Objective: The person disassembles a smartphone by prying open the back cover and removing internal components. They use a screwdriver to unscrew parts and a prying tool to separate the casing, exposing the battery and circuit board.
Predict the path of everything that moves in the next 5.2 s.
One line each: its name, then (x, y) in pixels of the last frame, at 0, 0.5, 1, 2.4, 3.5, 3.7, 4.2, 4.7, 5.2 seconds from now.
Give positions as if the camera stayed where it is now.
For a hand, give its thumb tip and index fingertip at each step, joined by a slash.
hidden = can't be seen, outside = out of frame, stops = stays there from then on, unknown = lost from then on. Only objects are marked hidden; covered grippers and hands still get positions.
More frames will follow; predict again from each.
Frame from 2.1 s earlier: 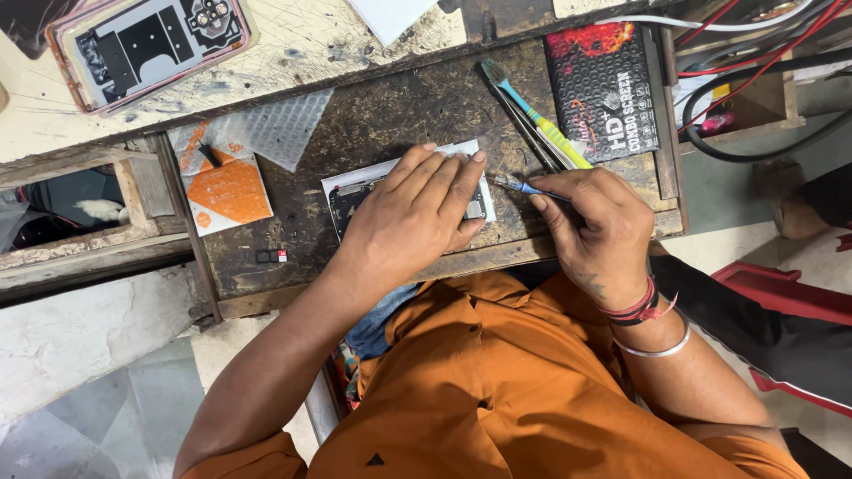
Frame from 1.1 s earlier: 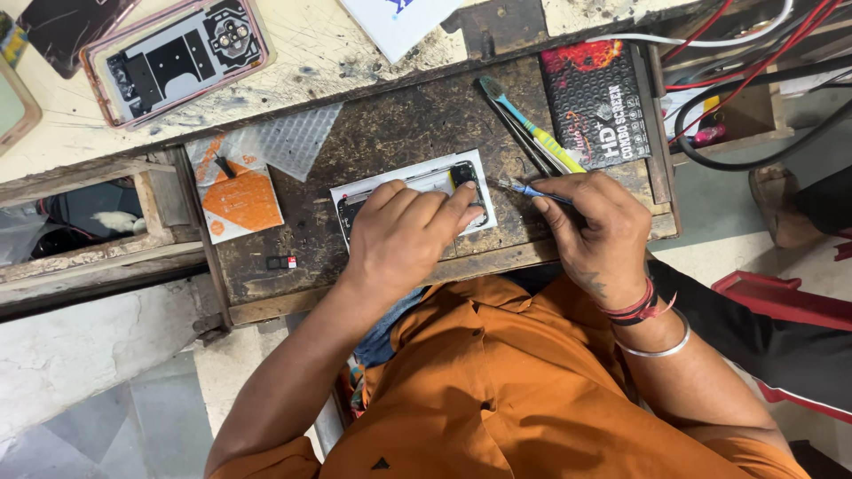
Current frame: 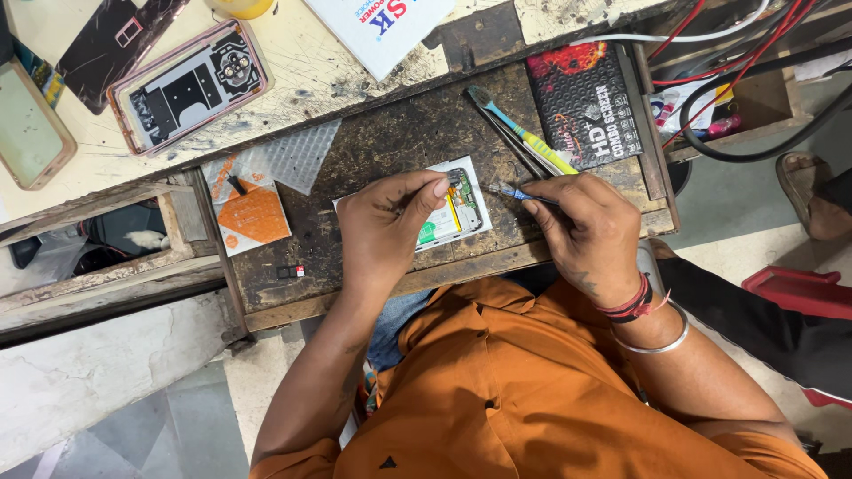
blue precision screwdriver: (520, 194) (514, 182) hidden hidden hidden hidden hidden (561, 185) (568, 180)
small black loudspeaker module: (443, 190) (453, 167) (473, 169) (480, 146) (481, 132) (482, 131) (481, 133) (485, 135) (487, 137)
metal tweezers: (516, 144) (516, 144) (516, 144) (516, 144) (516, 144) (516, 144) (516, 144) (516, 144) (535, 142)
left hand: (444, 186)/(443, 178) (453, 164)/(445, 154) (464, 174)/(458, 159) (480, 161)/(468, 153) stops
right hand: (525, 201)/(529, 187) (521, 197)/(519, 185) (467, 182)/(471, 160) (487, 159)/(505, 133) (498, 174)/(488, 163) (495, 175)/(487, 164) (496, 173)/(497, 161) (583, 226)/(582, 211) (586, 198)/(590, 177)

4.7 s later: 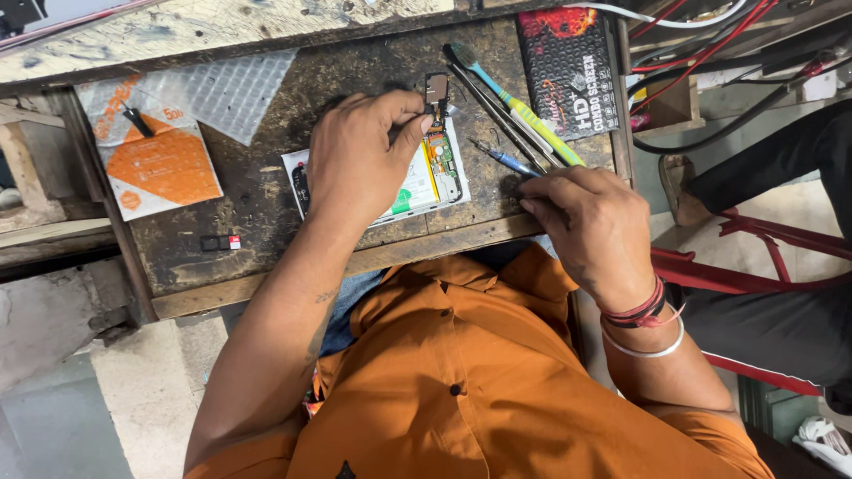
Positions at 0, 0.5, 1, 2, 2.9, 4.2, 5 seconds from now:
blue precision screwdriver: (510, 161) (518, 156) (519, 145) (519, 145) hidden hidden hidden
opened smartphone with exposed battery: (379, 178) (379, 178) (375, 175) (363, 170) (369, 169) stops
small black loudspeaker module: (435, 98) (437, 101) (430, 91) (415, 92) (433, 85) (441, 77) (444, 77)
metal tweezers: (503, 117) (504, 109) (484, 97) stops
left hand: (428, 122)/(417, 111) (427, 125)/(417, 111) (419, 115)/(410, 101) (405, 114)/(395, 102) (422, 107)/(415, 95) (429, 103)/(425, 89) (432, 105)/(426, 93)
right hand: (528, 203)/(528, 188) (532, 175)/(538, 155) (499, 196)/(502, 183) (508, 207)/(471, 174) (477, 190)/(477, 177) (478, 133)/(475, 118) (468, 118)/(466, 104)

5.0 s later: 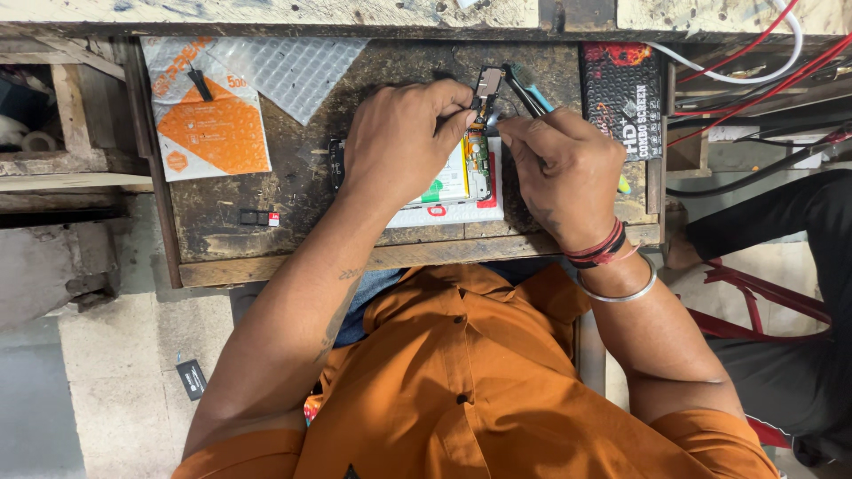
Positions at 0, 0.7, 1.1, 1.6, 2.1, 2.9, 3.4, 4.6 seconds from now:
left hand: (471, 116)/(467, 103) (474, 117)/(468, 106) (471, 120)/(467, 108) (471, 122)/(467, 108) (470, 120)/(464, 109) (469, 121)/(464, 112) (465, 114)/(460, 99) outside
right hand: (506, 133)/(506, 120) (519, 142)/(498, 125) (505, 125)/(503, 115) (503, 125)/(501, 112) (513, 132)/(499, 122) (501, 130)/(498, 118) (515, 145)/(514, 133) (489, 166)/(493, 150)

